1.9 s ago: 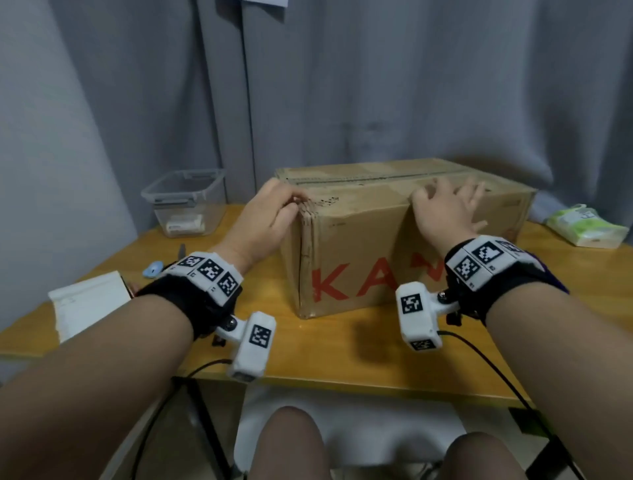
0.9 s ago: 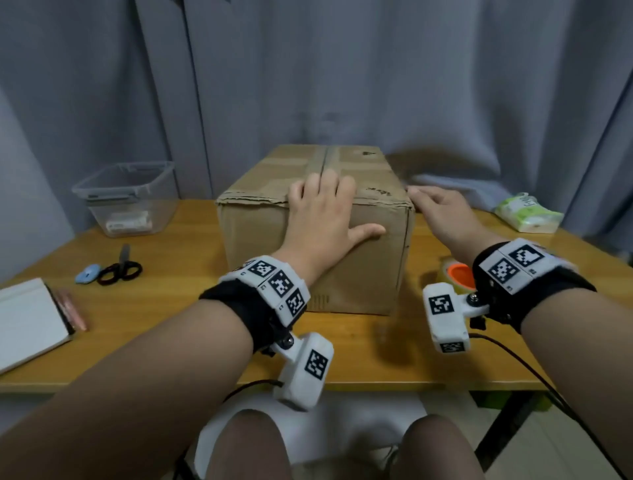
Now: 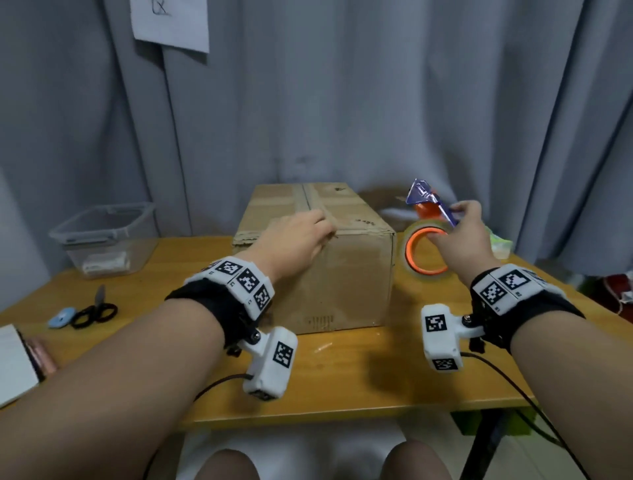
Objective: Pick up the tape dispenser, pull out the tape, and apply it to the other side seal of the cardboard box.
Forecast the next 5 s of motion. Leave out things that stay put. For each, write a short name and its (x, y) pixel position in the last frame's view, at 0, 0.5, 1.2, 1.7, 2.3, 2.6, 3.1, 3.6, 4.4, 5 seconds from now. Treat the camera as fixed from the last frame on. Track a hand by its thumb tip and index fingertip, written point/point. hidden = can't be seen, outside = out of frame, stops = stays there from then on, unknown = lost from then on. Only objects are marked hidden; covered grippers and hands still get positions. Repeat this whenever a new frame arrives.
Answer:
blue and orange tape dispenser with tape roll: (427, 236) (339, 208) (302, 194) (287, 178) (326, 212) (314, 213) (315, 221) (316, 228) (319, 226) (321, 224)
left hand: (331, 234)/(334, 227) (272, 213)/(265, 219) (253, 165)/(257, 175) (241, 162)/(241, 172) (216, 213)/(200, 231) (224, 226)/(208, 246) (226, 239)/(210, 257) (257, 263)/(252, 278) (233, 232)/(248, 249) (247, 238)/(270, 242)
right hand: (426, 235)/(448, 211) (345, 209)/(332, 166) (320, 207)/(307, 151) (310, 193)/(283, 122) (340, 179)/(295, 172) (310, 201)/(298, 179) (301, 226)/(306, 193) (303, 228)/(310, 198) (308, 222)/(307, 193) (313, 221)/(313, 192)

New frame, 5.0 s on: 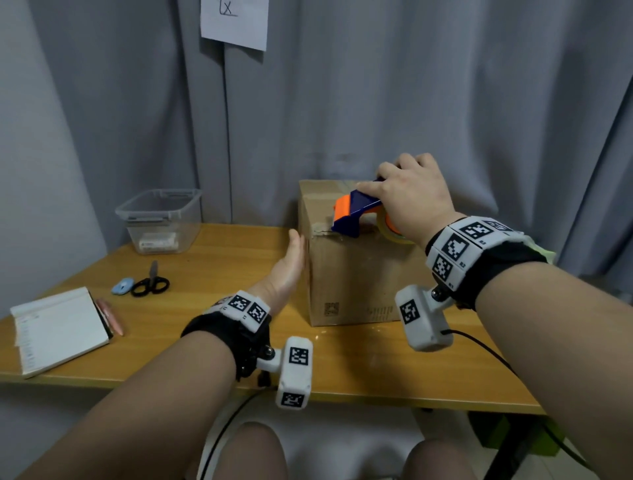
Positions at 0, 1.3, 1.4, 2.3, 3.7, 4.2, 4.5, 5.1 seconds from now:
brown cardboard box: (366, 253) (366, 253) (366, 253) (366, 253) (326, 247) (332, 250) stops
blue and orange tape dispenser with tape roll: (377, 216) (383, 215) (384, 215) (387, 204) (343, 207) (397, 205) (391, 213) (390, 215)
left hand: (298, 226)/(315, 232) (322, 238)/(327, 225) (321, 239)/(327, 227) (299, 234)/(301, 211) (285, 226)/(292, 207) (292, 227)/(295, 207) (302, 233)/(299, 213) (319, 234)/(311, 222)
right hand: (361, 215)/(362, 187) (362, 212)/(354, 187) (362, 214)/(352, 188) (382, 184)/(347, 177) (331, 190)/(309, 185) (395, 183)/(352, 177) (390, 191)/(349, 186) (389, 193)/(348, 188)

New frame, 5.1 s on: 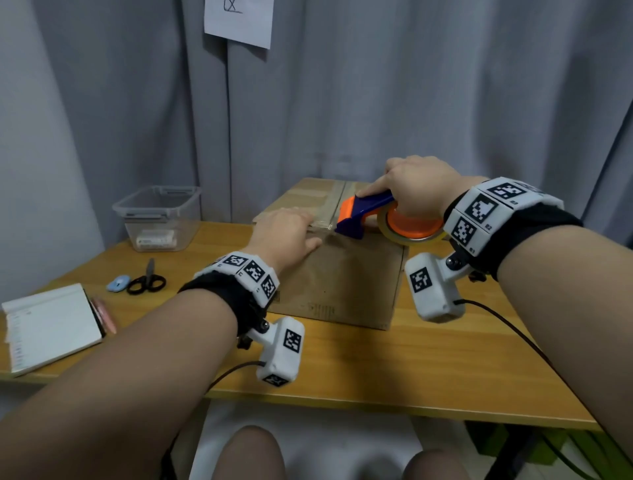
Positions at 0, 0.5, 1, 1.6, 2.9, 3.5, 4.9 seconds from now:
brown cardboard box: (331, 253) (318, 259) (321, 256) (325, 248) stops
blue and orange tape dispenser with tape roll: (393, 218) (374, 220) (425, 217) (430, 242) (469, 253) (453, 266) (469, 300)
left hand: (320, 236)/(311, 223) (309, 247)/(317, 219) (304, 242)/(302, 216) (352, 253)/(357, 227) (355, 246)/(368, 220) (378, 251)/(384, 222) (385, 249)/(385, 222)
right hand: (392, 196)/(350, 190) (377, 191)/(335, 193) (418, 201)/(374, 183) (427, 227)/(386, 207) (470, 242)/(440, 209) (452, 265)/(439, 218) (474, 296)/(445, 255)

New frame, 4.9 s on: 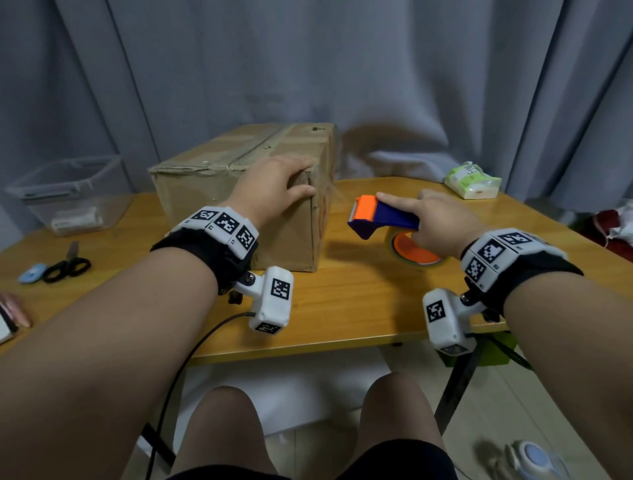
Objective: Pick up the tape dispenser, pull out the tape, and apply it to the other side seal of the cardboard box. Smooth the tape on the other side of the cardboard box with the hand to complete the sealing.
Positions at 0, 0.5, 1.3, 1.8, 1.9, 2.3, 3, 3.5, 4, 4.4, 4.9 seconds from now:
blue and orange tape dispenser with tape roll: (401, 228) (377, 229) (395, 228) (396, 208) (387, 202) (392, 198) (428, 242) (398, 222) stops
left hand: (312, 188)/(311, 159) (313, 187)/(312, 158) (313, 186)/(313, 157) (315, 186)/(312, 158) (315, 187)/(313, 158) (307, 192)/(313, 157) (354, 178)/(348, 162) (232, 187)/(236, 156) (206, 164)/(210, 168) (216, 178)/(225, 160) (213, 152)/(225, 168)
right hand: (410, 223)/(376, 186) (390, 214)/(350, 190) (401, 220)/(366, 188) (400, 202)/(384, 177) (394, 195)/(378, 160) (401, 199)/(422, 168) (428, 219)/(444, 214) (260, 185)/(256, 151) (247, 179)/(241, 177) (243, 180)/(244, 186) (215, 164)/(233, 163)

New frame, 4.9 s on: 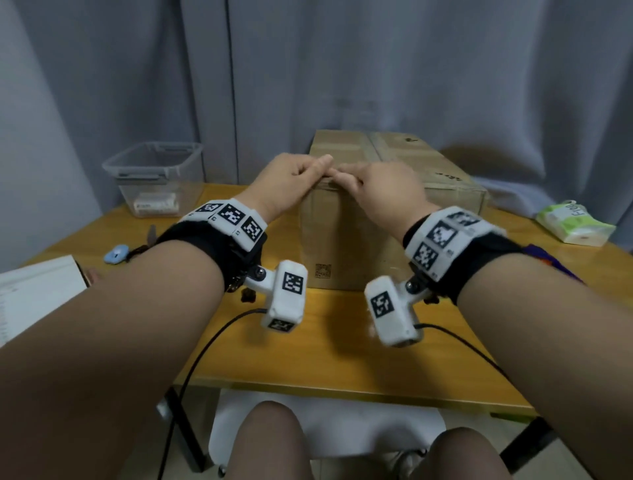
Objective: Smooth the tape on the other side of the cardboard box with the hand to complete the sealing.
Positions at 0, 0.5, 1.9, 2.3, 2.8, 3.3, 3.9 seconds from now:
left hand: (333, 161)/(335, 179) (331, 190)/(339, 173) (430, 165)/(399, 180) (436, 196)/(425, 172) (461, 173)/(436, 187) (469, 199)/(454, 182) (466, 199)/(451, 180)
right hand: (331, 174)/(340, 173) (341, 203)/(345, 170) (444, 204)/(435, 157) (469, 201)/(469, 153) (450, 214)/(501, 148) (483, 219)/(495, 194) (496, 219)/(487, 214)

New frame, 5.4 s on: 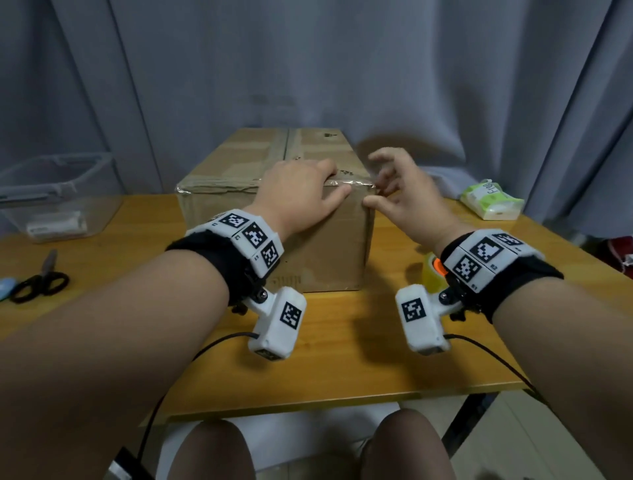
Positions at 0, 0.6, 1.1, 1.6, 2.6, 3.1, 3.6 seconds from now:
brown cardboard box: (280, 209) (280, 209) (280, 209) (289, 220) (256, 193) (257, 174) (258, 180)
left hand: (349, 183)/(330, 175) (347, 179)/(334, 172) (291, 180)/(280, 168) (235, 196)/(230, 185) (320, 195)/(307, 162) (337, 173)/(318, 153) (338, 184)/(329, 163)
right hand: (365, 199)/(365, 168) (352, 206)/(353, 160) (356, 181)/(347, 170) (380, 174)/(374, 165) (344, 155)/(347, 151) (357, 158)/(359, 143) (388, 189)/(393, 171)

